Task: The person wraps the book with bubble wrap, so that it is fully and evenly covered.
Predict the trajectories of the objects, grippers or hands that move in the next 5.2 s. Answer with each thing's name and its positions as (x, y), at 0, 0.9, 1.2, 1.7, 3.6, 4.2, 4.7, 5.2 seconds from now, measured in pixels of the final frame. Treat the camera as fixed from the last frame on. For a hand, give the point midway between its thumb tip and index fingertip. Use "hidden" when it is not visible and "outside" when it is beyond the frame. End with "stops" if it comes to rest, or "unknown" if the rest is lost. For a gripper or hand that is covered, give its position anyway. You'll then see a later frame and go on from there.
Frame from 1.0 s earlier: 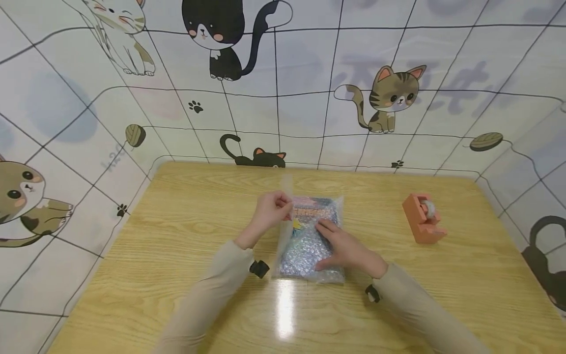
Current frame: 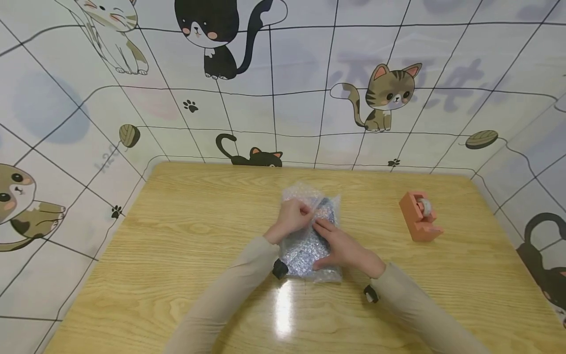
left hand: (316, 216) (312, 224) (310, 228) (314, 234) (313, 237) unknown
right hand: (317, 245) (320, 242) (320, 241) (321, 241) (436, 220) (434, 219) unknown

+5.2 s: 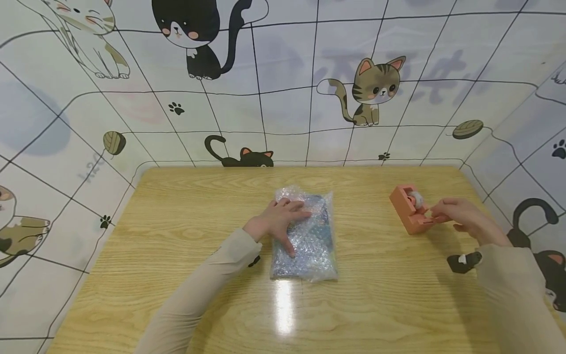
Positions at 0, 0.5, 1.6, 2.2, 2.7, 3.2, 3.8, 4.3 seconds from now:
right hand: (433, 212) (429, 212) (434, 214) (429, 218) (425, 226) (422, 230) (416, 232) (417, 231)

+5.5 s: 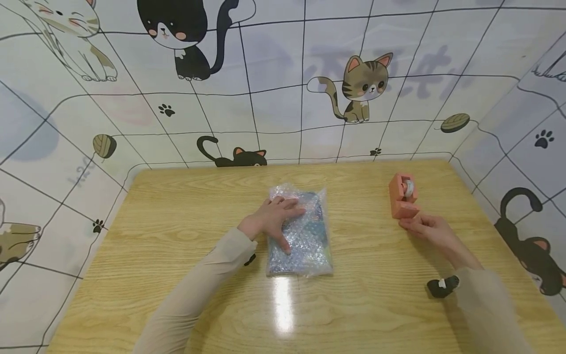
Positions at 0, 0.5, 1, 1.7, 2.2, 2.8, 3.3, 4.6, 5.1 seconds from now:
piece of clear tape: (408, 218) (396, 219) (331, 216) (303, 212) (303, 215) (310, 211) (312, 216) (317, 209) (314, 209)
right hand: (414, 229) (393, 221) (334, 220) (310, 221) (308, 225) (313, 210) (315, 213) (320, 211) (317, 215)

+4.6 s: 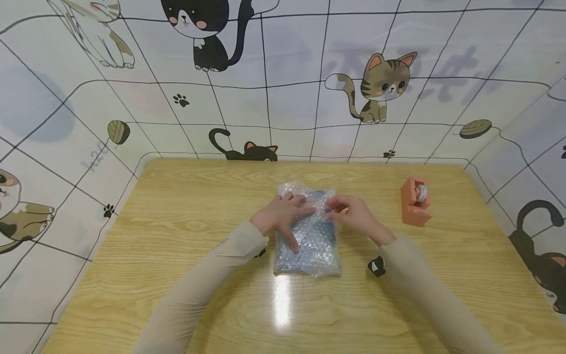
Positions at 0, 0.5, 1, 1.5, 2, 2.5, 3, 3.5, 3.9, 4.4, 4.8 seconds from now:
piece of clear tape: (326, 208) (323, 208) (327, 204) (333, 212) (318, 225) (317, 225) stops
right hand: (329, 210) (327, 215) (333, 208) (336, 213) (321, 224) (321, 227) (318, 229) (319, 232) (320, 231) (324, 234) (326, 234)

